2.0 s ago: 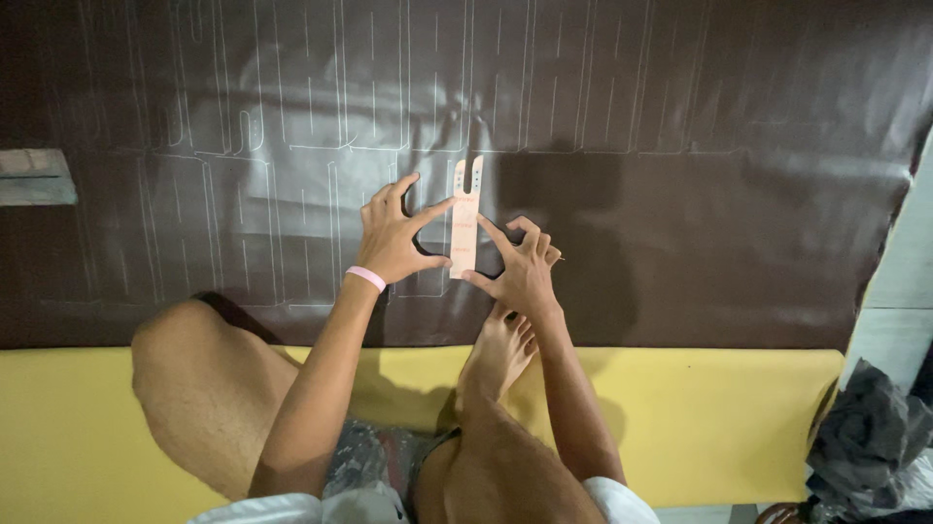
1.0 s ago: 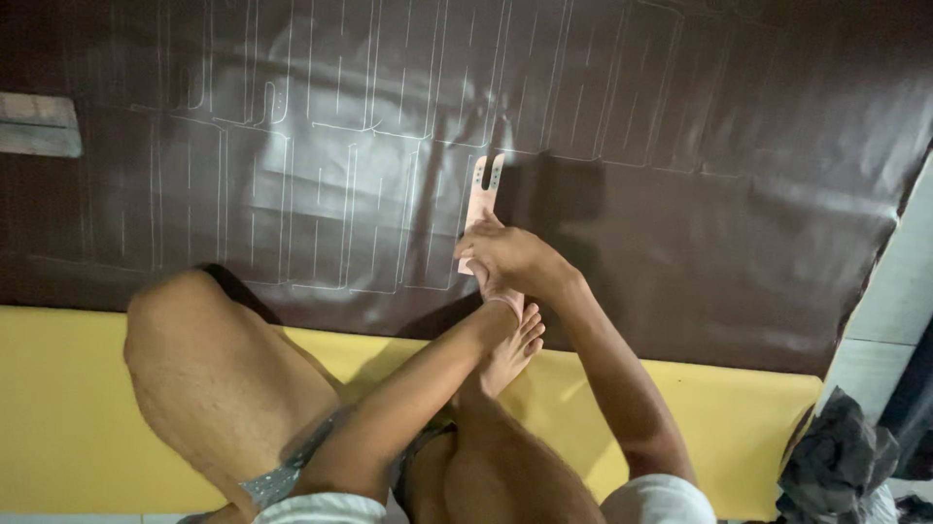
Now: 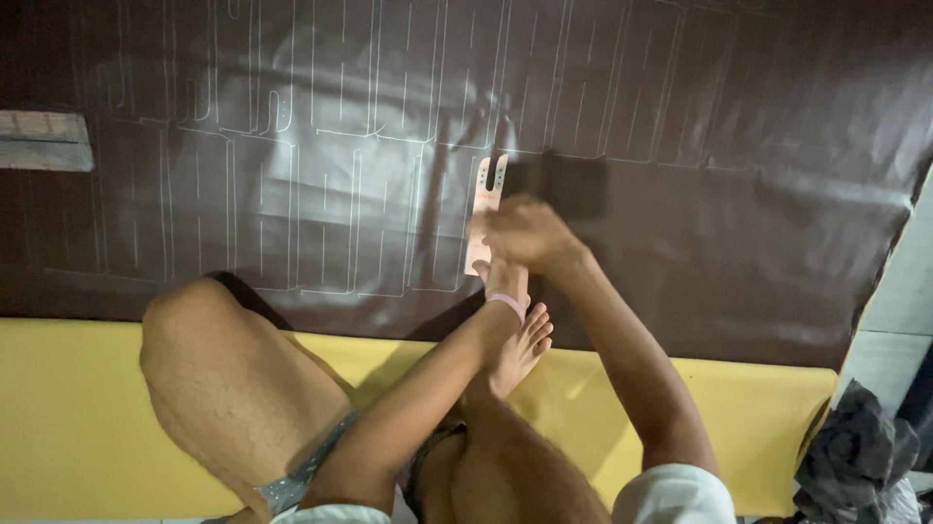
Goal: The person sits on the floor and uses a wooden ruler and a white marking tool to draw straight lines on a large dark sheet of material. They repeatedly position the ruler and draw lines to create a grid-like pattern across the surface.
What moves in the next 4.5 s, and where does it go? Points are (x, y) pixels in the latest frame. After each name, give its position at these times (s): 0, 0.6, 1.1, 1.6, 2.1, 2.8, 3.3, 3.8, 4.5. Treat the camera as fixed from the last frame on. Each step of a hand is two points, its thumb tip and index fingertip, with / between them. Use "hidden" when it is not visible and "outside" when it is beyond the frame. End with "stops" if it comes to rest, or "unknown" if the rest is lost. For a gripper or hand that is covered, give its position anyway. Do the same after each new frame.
pale pink slotted ruler template: (484, 215) (484, 215) (484, 215) (484, 215) (484, 215) (484, 215) (484, 215) (484, 215) (416, 218)
thin white marking pen: hidden (509, 162) (510, 168) (501, 228) (492, 284) (518, 182) (510, 170) (498, 171) (592, 238)
left hand: (477, 267)/(498, 241) (490, 233)/(490, 217) (477, 236)/(496, 198) (475, 238)/(499, 196) (479, 251)/(501, 197) (474, 242)/(494, 213) (471, 248)/(498, 212) (470, 246)/(502, 219) (437, 220)/(412, 220)
right hand: (491, 241)/(482, 235) (530, 168)/(517, 160) (533, 168)/(517, 161) (530, 221)/(517, 202) (519, 302)/(500, 292) (537, 192)/(528, 183) (533, 184)/(517, 169) (521, 177)/(504, 167) (617, 226)/(605, 229)

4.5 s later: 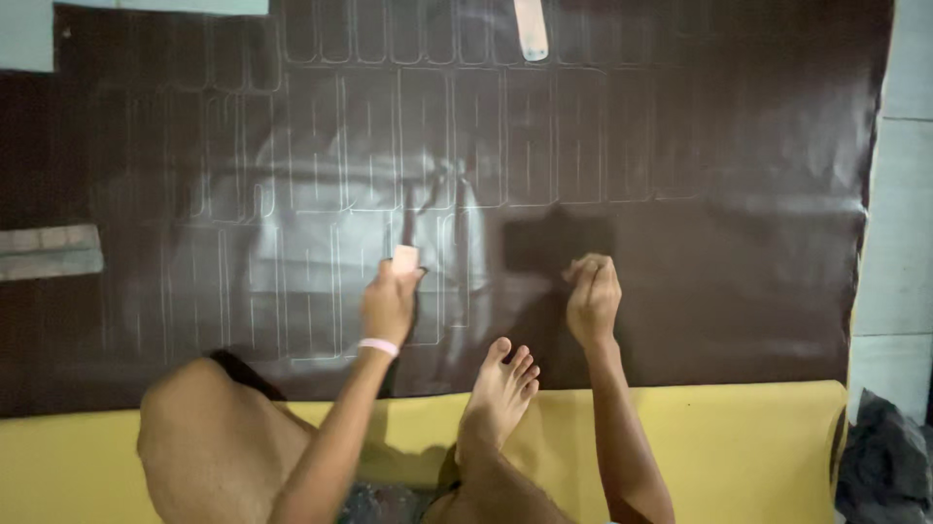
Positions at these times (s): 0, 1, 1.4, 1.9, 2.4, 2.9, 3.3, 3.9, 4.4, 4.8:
pale pink slotted ruler template: (404, 268) (483, 255) (483, 253) (480, 252) (480, 260) (489, 255) stops
thin white marking pen: (570, 271) (571, 287) (568, 285) (567, 285) (549, 232) (469, 308) (479, 204) (507, 214) (499, 319) (497, 318)
left hand: (423, 267)/(401, 270) (467, 310)/(472, 243) (469, 310)/(473, 241) (469, 314)/(470, 241) (500, 292)/(496, 270) (471, 310)/(495, 279) (475, 307)/(508, 264) (487, 299)/(496, 288) (476, 306)/(490, 292) (477, 305)/(490, 292)
right hand: (592, 258)/(582, 261) (484, 307)/(496, 259) (484, 305)/(497, 258) (481, 305)/(494, 256) (547, 236)/(548, 224) (479, 313)/(474, 309) (500, 207)/(489, 202) (533, 236)/(517, 218) (506, 337)/(499, 328) (516, 337)/(504, 326)

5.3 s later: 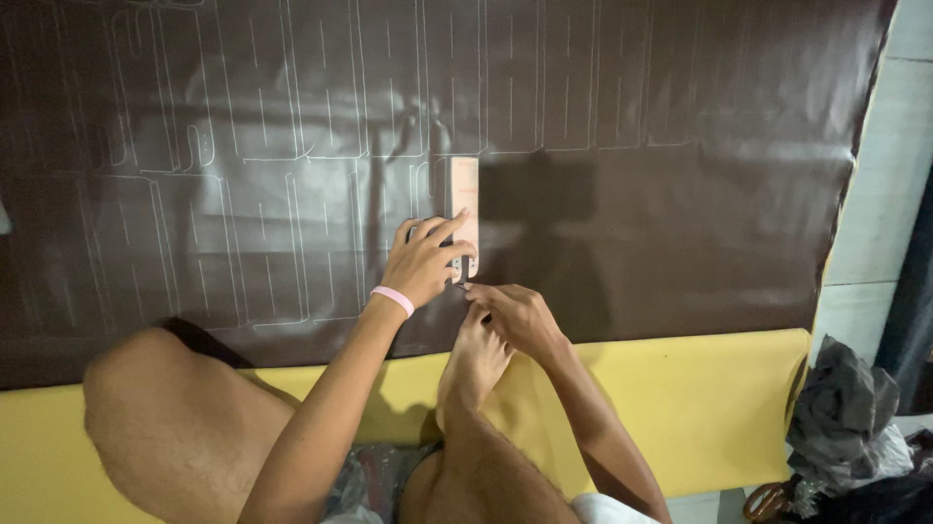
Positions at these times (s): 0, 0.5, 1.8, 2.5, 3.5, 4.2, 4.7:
pale pink slotted ruler template: (465, 218) (465, 218) (465, 218) (465, 218) (488, 241) (482, 230) (483, 229)
thin white marking pen: (466, 287) (470, 252) (470, 266) (470, 259) (572, 267) (572, 250) (572, 249)
left hand: (451, 272)/(466, 259) (453, 275)/(465, 233) (452, 279)/(466, 247) (445, 276)/(473, 238) (470, 278)/(468, 224) stops
right hand: (493, 304)/(476, 291) (490, 260)/(476, 254) (491, 274)/(479, 267) (493, 268)/(482, 259) (486, 287)/(503, 228) (485, 278)/(497, 221) (485, 278)/(496, 220)

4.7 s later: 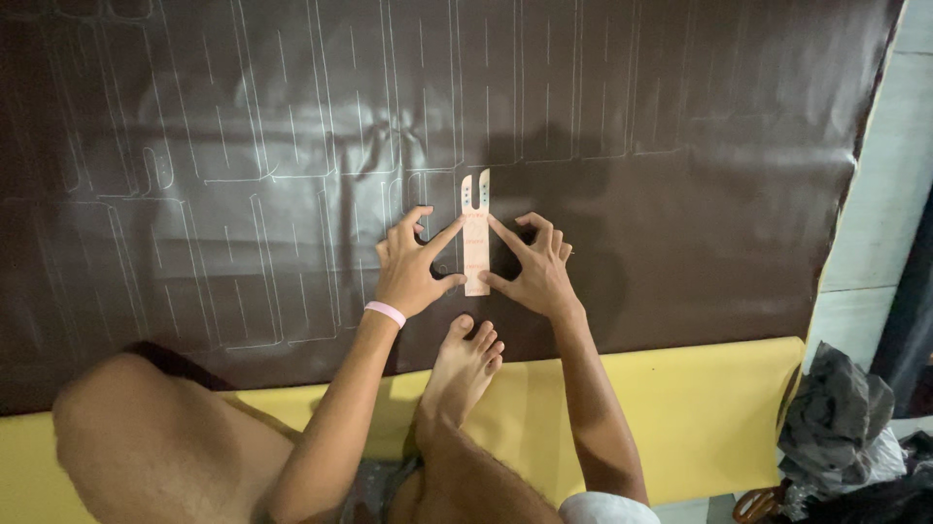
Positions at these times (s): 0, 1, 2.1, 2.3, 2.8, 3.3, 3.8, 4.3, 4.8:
thin white marking pen: (570, 252) (458, 286) (483, 225) (487, 182) (493, 173) (486, 303) (510, 231) (498, 194) (481, 199)
left hand: (464, 287)/(464, 221) (463, 309)/(485, 258) (470, 284)/(461, 232) (463, 265)/(470, 209) (459, 258)/(476, 199) (466, 269)/(476, 196) (468, 271)/(479, 207) stops
right hand: (481, 282)/(491, 223) (472, 295)/(463, 291) (510, 224)/(485, 218) (514, 199)/(493, 187) (521, 190)/(503, 175) (506, 326)/(496, 311) (531, 249)/(513, 239) (522, 206)/(507, 192) (503, 203)/(489, 190)

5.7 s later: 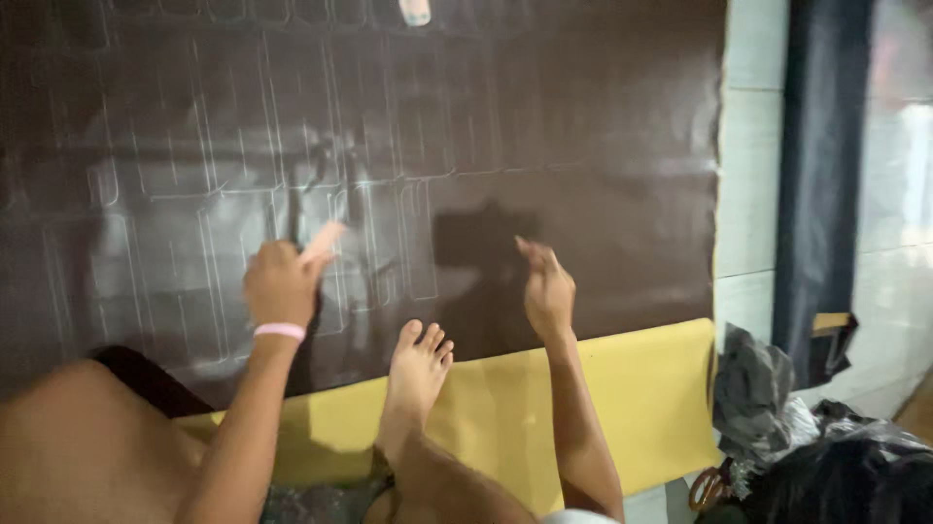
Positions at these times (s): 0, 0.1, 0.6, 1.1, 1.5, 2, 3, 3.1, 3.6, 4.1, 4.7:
pale pink slotted ruler template: (318, 247) (299, 250) (461, 247) (421, 253) (409, 247) (404, 244) (405, 249) stops
thin white marking pen: (520, 242) (559, 287) hidden hidden hidden (487, 268) (482, 266) (482, 266) (383, 285) (394, 241) (408, 186)
left hand: (334, 261)/(294, 264) (320, 255)/(295, 265) (423, 321)/(411, 286) (432, 281)/(412, 258) (384, 278)/(365, 240) (395, 286)/(393, 231) (391, 294)/(389, 232) (391, 293)/(386, 234) (395, 302)/(413, 261) (393, 300)/(415, 275) (418, 275)/(423, 251)
right hand: (539, 255)/(528, 245) (576, 304)/(562, 289) (545, 346)/(546, 336) (440, 295)/(451, 291) (434, 303)/(442, 265) (415, 294)/(418, 253) (412, 294)/(415, 253) (412, 296)/(415, 256) (400, 295)/(385, 286) (402, 282)/(388, 279) (437, 193)/(419, 184)

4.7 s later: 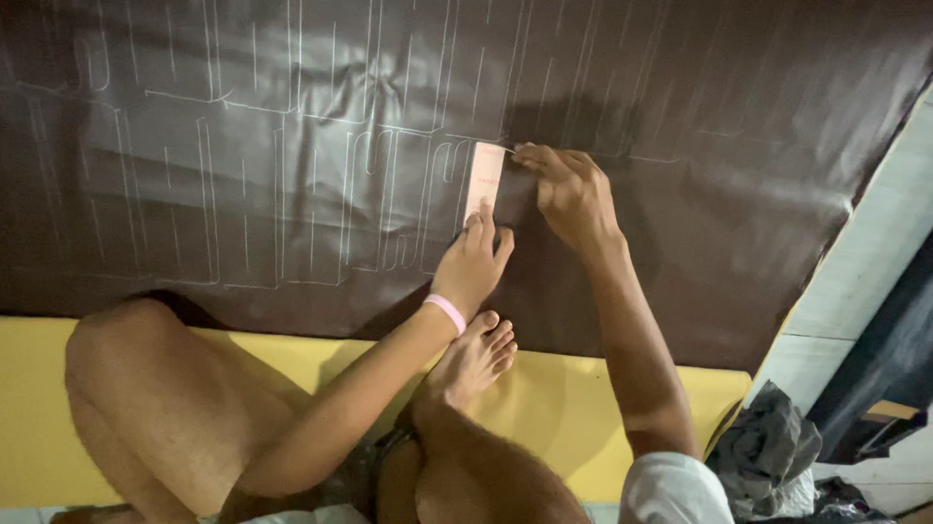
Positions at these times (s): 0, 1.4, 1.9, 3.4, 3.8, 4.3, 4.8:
pale pink slotted ruler template: (481, 205) (481, 205) (481, 205) (481, 205) (481, 205) (481, 205) (488, 225)
thin white marking pen: (510, 151) (488, 287) (493, 246) (498, 258) (484, 263) (492, 250) (574, 277)
left hand: (490, 250)/(502, 223) (465, 261)/(494, 231) (465, 260)/(490, 221) (461, 268)/(489, 237) (463, 268)/(490, 236) (454, 270)/(494, 234) (503, 221)/(483, 196)
right hand: (545, 168)/(526, 153) (508, 313)/(495, 299) (512, 267)/(502, 258) (524, 276)/(504, 262) (508, 276)/(495, 268) (517, 271)/(504, 260) (584, 276)/(577, 271)

